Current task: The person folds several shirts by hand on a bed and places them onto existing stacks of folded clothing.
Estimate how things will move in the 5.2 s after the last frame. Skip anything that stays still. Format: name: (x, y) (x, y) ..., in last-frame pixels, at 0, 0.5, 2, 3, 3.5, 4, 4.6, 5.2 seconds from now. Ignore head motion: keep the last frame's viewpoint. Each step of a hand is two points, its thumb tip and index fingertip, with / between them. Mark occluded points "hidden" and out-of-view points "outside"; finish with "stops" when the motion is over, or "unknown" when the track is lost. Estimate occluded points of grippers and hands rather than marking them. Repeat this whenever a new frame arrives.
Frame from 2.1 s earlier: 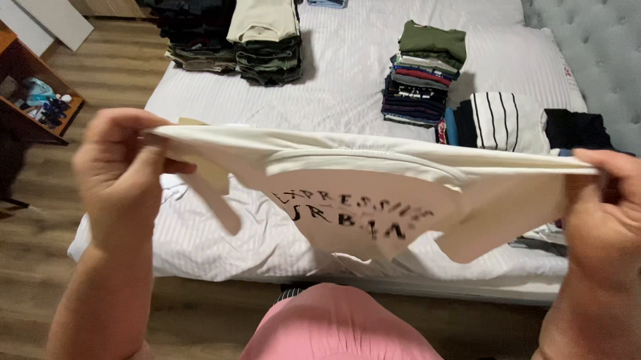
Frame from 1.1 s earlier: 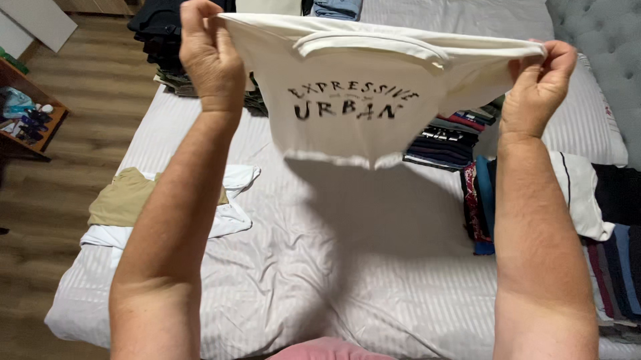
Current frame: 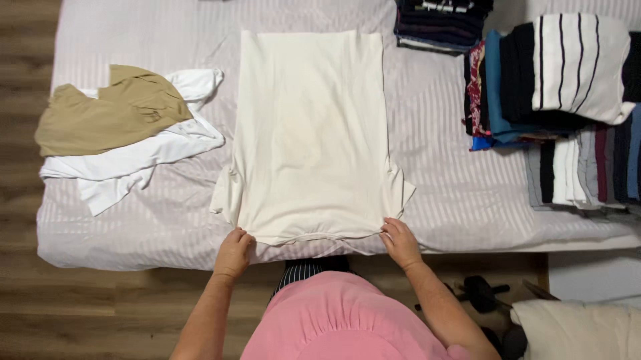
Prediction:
cream T-shirt with black lettering: (312, 140) (313, 140) (289, 115) (334, 129) (338, 132) (335, 125) (326, 120) (337, 124)
left hand: (252, 240)/(252, 240) (221, 183)/(216, 187) (273, 195)/(273, 199) (278, 240)/(282, 228) (279, 242)/(282, 229) (283, 242)/(284, 230) (280, 233)/(283, 229) (274, 197)/(276, 200)
right hand: (380, 234)/(383, 228) (397, 186)/(407, 183) (274, 42)/(277, 41) (337, 184)/(342, 184) (343, 195)/(347, 193) (309, 191)/(310, 183) (309, 50)/(320, 55) (383, 126)/(389, 121)

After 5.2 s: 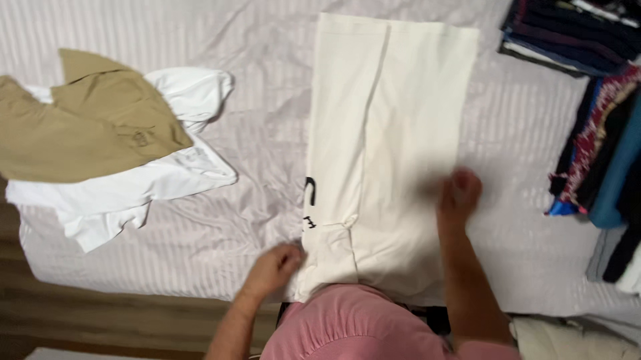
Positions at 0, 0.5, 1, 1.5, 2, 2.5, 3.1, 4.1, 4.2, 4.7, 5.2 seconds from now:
cream T-shirt with black lettering: (386, 160) (378, 169) (389, 166) (359, 171) (352, 183) (354, 182) (354, 185) (359, 181) (357, 177) (360, 159) (362, 158)
left hand: (299, 259)/(300, 259) (458, 98)/(440, 92) (425, 65)/(422, 62) (336, 148)/(333, 150) (335, 260)/(319, 259) (326, 259)/(311, 247) (325, 265)/(311, 253) (372, 288)/(368, 281) (351, 264)/(347, 259) (309, 134)/(301, 127) (326, 59)/(318, 54)
right hand: (450, 179)/(460, 173) (445, 250)/(459, 263) (420, 283)/(419, 272) (391, 278)/(393, 270) (392, 282)/(397, 276) (385, 295)/(381, 280) (346, 233)/(343, 227) (400, 230)/(401, 218) (383, 232)/(389, 223) (404, 139)/(425, 124) (419, 71)/(433, 56)

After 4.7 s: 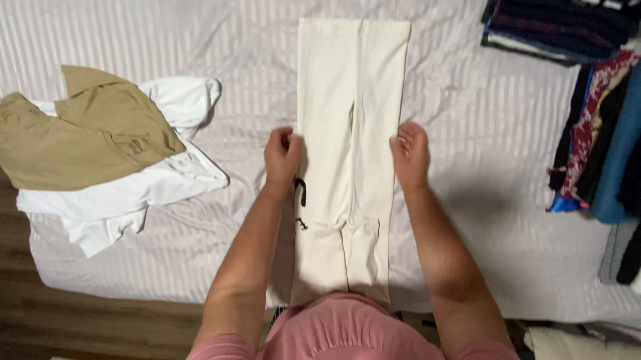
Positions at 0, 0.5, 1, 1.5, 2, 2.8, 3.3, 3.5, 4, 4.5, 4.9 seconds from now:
cream T-shirt with black lettering: (349, 160) (349, 161) (343, 208) (346, 210) (345, 162) (345, 171) (346, 166) (346, 165) (347, 171) (360, 184) (465, 210)
left hand: (298, 137)/(290, 131) (304, 61)/(297, 57) (295, 230)/(291, 223) (304, 258)/(304, 260) (296, 195)/(291, 199) (306, 203)/(293, 201) (347, 180)/(346, 153) (344, 176)/(340, 147) (319, 188)/(303, 177) (316, 200)/(312, 201) (356, 220)/(336, 229)
right hand: (392, 138)/(412, 123) (398, 68)/(411, 53) (385, 236)/(391, 227) (393, 273)/(393, 259) (393, 203)/(400, 202) (387, 205)/(402, 202) (340, 170)/(348, 145) (344, 161)/(357, 131) (388, 217)/(388, 217) (382, 201)/(372, 194) (488, 228)/(478, 212)

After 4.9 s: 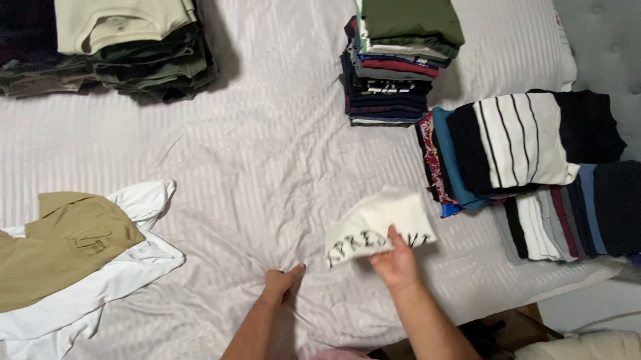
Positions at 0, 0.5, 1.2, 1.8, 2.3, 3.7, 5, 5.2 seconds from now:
cream T-shirt with black lettering: (381, 228) outside (416, 12) stops
tan T-shirt: (62, 248) (62, 248) (62, 248) (62, 248) (62, 248) outside outside outside
left hand: (304, 264)/(291, 280) (304, 264)/(269, 270) (302, 266)/(267, 275) (302, 263)/(265, 271) (273, 279)/(267, 279) outside outside outside
right hand: (390, 227)/(382, 220) outside (436, 24)/(427, 34) (326, 288)/(325, 290) (301, 279)/(302, 280) (248, 290)/(249, 283) outside outside

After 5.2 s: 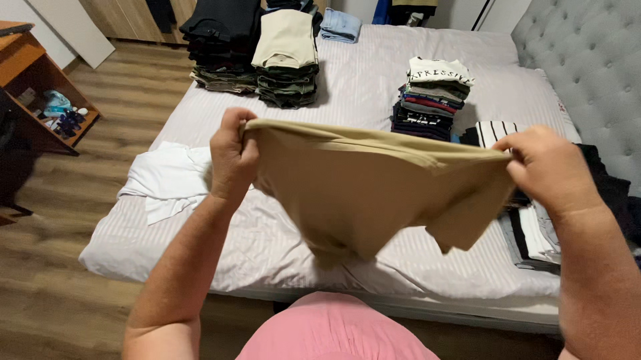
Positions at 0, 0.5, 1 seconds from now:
tan T-shirt: (366, 190) (377, 166) (365, 181)
left hand: (248, 141)/(254, 125) (223, 117)/(243, 104) (234, 102)/(241, 100)
right hand: (519, 165)/(495, 153) (577, 107)/(570, 103) (521, 106)/(521, 97)

